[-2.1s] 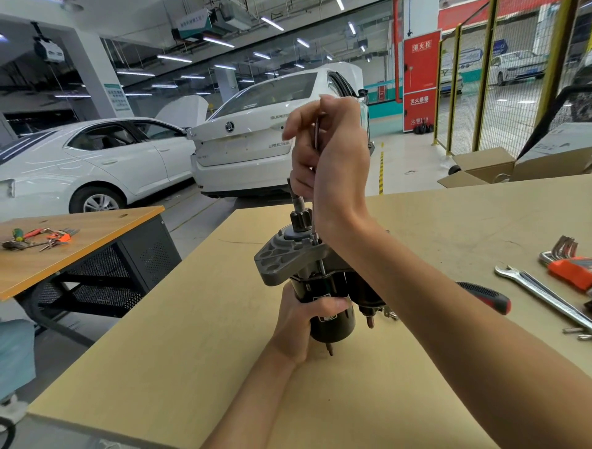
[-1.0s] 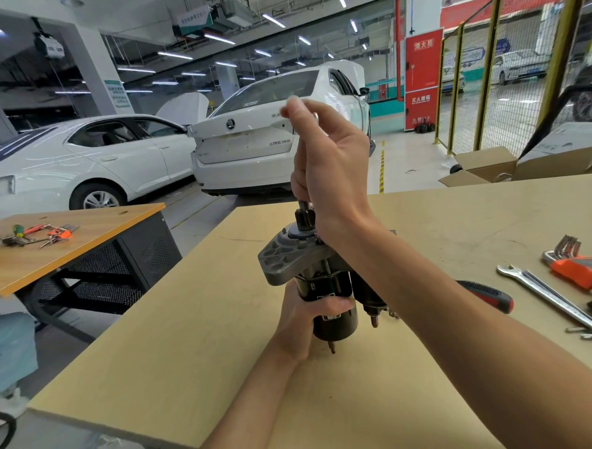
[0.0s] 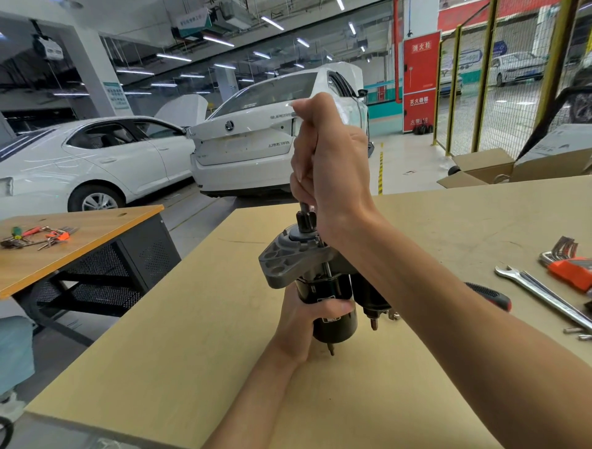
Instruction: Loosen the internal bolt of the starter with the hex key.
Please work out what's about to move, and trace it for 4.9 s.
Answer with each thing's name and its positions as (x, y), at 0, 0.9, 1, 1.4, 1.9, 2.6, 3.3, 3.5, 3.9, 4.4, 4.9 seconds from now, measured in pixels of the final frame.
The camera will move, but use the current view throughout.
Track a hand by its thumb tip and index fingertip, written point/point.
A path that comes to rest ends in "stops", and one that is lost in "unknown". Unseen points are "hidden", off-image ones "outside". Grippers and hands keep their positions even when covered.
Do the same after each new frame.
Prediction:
long silver L-shaped hex key: (308, 176) (294, 130) (298, 133) (314, 146) (307, 150) (325, 138) hidden hidden hidden hidden (308, 167)
right hand: (293, 114)/(309, 165) (281, 100)/(311, 146) (283, 101)/(310, 148) (322, 103)/(287, 137) (319, 94)/(299, 137) (322, 103)/(334, 154) (293, 112)/(282, 116) (296, 113)/(275, 117) (275, 109)/(279, 145) (308, 104)/(304, 151) (303, 109)/(300, 161)

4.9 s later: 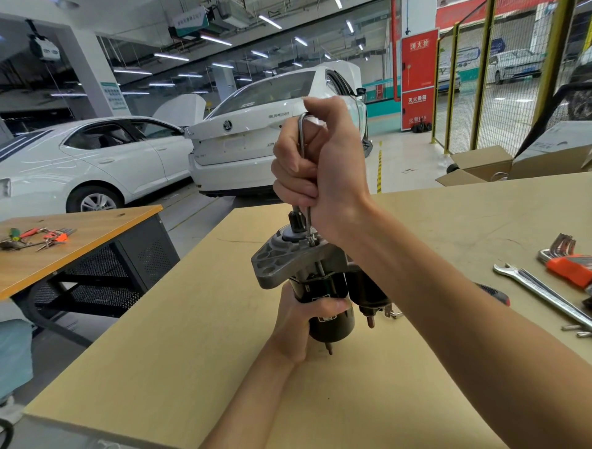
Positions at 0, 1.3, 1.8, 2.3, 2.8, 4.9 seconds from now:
long silver L-shaped hex key: (304, 167) (312, 163) (306, 156) (301, 149) hidden (291, 124)
left hand: (350, 310)/(337, 276) (347, 302)/(341, 274) (348, 313)/(336, 276) (351, 312)/(342, 280) (346, 314)/(334, 280) (356, 299)/(340, 283)
right hand: (299, 109)/(296, 161) (289, 107)/(288, 144) (268, 106)/(301, 156) (316, 96)/(274, 132) (267, 120)/(254, 122) (284, 100)/(315, 155)

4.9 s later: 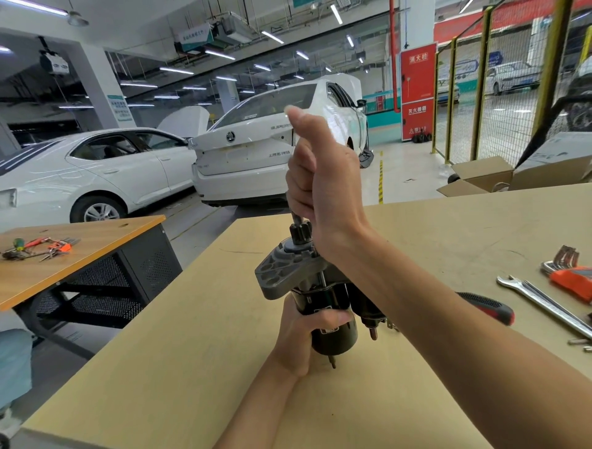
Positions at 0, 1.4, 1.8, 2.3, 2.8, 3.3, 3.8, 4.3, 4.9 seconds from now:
long silver L-shaped hex key: (294, 141) (301, 177) (306, 184) (305, 178) (300, 159) (312, 166) (302, 182) (302, 181) (298, 197)
gray cast metal starter end housing: (301, 266) (303, 269) (304, 269) (303, 270) (300, 268) (302, 268) (303, 267) (315, 269) (329, 266)
starter drive gear and solenoid assembly: (360, 300) (362, 300) (363, 300) (362, 301) (360, 302) (361, 300) (362, 299) (368, 295) (371, 295)
left hand: (359, 311)/(342, 294) (349, 326)/(338, 290) (351, 328)/(342, 292) (354, 324)/(344, 289) (353, 330)/(336, 292) (350, 326)/(337, 293) (351, 330)/(336, 292) (351, 324)/(339, 292) (353, 322)/(339, 287)
right hand: (288, 118)/(318, 171) (285, 121)/(252, 145) (261, 126)/(270, 152) (311, 125)/(275, 157) (288, 124)/(266, 133) (286, 122)/(305, 175) (292, 129)/(282, 158) (297, 122)/(273, 171) (276, 246)/(302, 240)

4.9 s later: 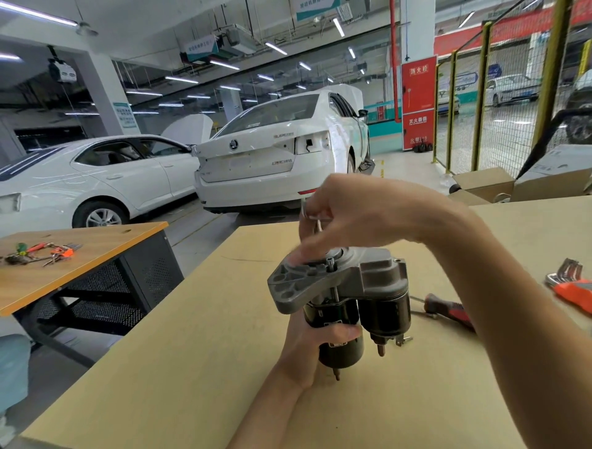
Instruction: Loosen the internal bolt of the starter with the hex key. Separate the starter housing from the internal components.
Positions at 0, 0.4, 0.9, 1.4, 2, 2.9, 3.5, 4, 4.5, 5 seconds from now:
long silver L-shaped hex key: (307, 211) (338, 225) (364, 165) (442, 306) (468, 328) (511, 364) stops
gray cast metal starter end housing: (333, 276) (331, 274) (326, 269) (335, 273) (337, 272) (350, 186) (399, 262) (407, 262) (410, 266) (415, 275)
black cylindrical starter motor body: (336, 332) (334, 330) (333, 328) (336, 331) (336, 332) (339, 337) (334, 332) (335, 329) (343, 336) (353, 335)
starter drive gear and solenoid assembly: (375, 305) (372, 304) (369, 300) (377, 303) (376, 303) (362, 289) (350, 281) (351, 275) (360, 288) (383, 293)
long steel bolt: (333, 282) (333, 285) (343, 202) (436, 342) (442, 355) stops
left hand: (358, 334)/(343, 297) (356, 328)/(343, 295) (352, 331)/(352, 296) (360, 330)/(354, 302) (359, 331)/(358, 298) (365, 342)/(365, 309) (355, 330)/(357, 299) (355, 323)/(359, 294) (368, 334)/(370, 304) (379, 343)/(373, 308)
right hand: (282, 257)/(308, 251) (313, 264)/(330, 255) (335, 171)/(338, 179) (440, 313)/(457, 328) (456, 306)/(459, 310) (331, 215)/(323, 188) (384, 274)/(401, 260) (393, 276)/(410, 261) (336, 332)/(347, 280) (367, 347)/(359, 280)

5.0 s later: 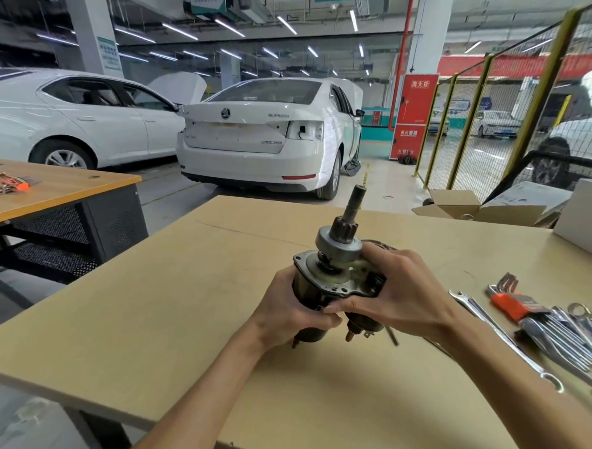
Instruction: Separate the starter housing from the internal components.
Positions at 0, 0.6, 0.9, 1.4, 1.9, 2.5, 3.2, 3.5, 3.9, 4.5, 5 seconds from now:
black cylindrical starter motor body: (314, 305) (312, 307) (301, 303) (307, 294) (303, 292) (303, 290) (327, 291) (324, 297) (313, 296) (288, 286) (287, 268)
starter drive gear and solenoid assembly: (350, 270) (348, 273) (346, 275) (350, 271) (348, 272) (347, 269) (367, 304) (371, 308) (370, 306) stops
left hand: (336, 316)/(337, 285) (338, 314)/(337, 283) (330, 317)/(330, 282) (329, 311)/(320, 280) (324, 311)/(318, 279) (326, 311)/(321, 274) (336, 323)/(330, 292) (354, 323)/(342, 289) (341, 324)/(333, 293) (317, 307)/(307, 286) (305, 292)/(306, 258)
right hand: (327, 311)/(330, 255) (329, 315)/(328, 255) (323, 302)/(335, 262) (330, 271)/(342, 268) (333, 273)/(344, 273) (329, 275)/(346, 268) (355, 258)/(350, 274) (360, 266)/(361, 280) (366, 264)/(376, 281) (374, 265)/(388, 280) (376, 262)/(383, 279)

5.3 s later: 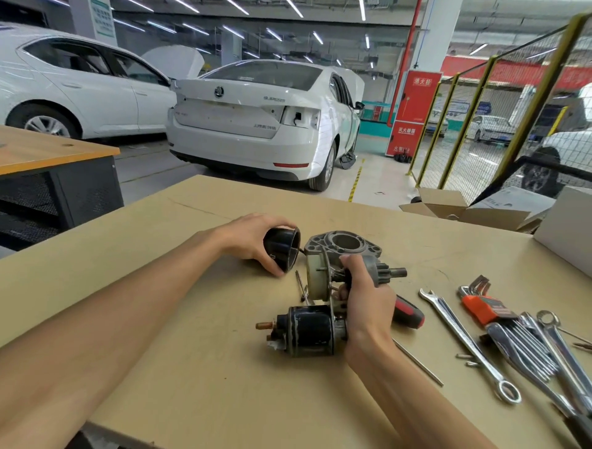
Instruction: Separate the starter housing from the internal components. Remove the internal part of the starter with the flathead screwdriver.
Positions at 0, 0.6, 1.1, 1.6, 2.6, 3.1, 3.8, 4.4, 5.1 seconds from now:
starter drive gear and solenoid assembly: (331, 298) (322, 292) (271, 308) (265, 304) (261, 301) (271, 291) (266, 296) (254, 286) (252, 277)
screwdriver with red and black handle: (406, 311) (406, 311) (406, 311) (406, 311) (406, 311) (383, 310) (370, 295) (387, 269) (364, 267)
left hand: (284, 274)/(297, 228) (346, 352)/(311, 299) (244, 354)/(277, 318) (231, 311)/(247, 303) (237, 257)/(247, 285) (247, 250)/(260, 277) (244, 259)/(257, 281) (226, 254)/(239, 278) (219, 259)/(227, 264)
right hand: (341, 256)/(348, 277) (350, 239)/(332, 262) (288, 271)/(300, 291) (288, 265)/(333, 314) (275, 278)/(313, 311) (351, 304)/(363, 297) (359, 277)/(374, 269) (377, 275)/(390, 262) (344, 273)/(352, 264)

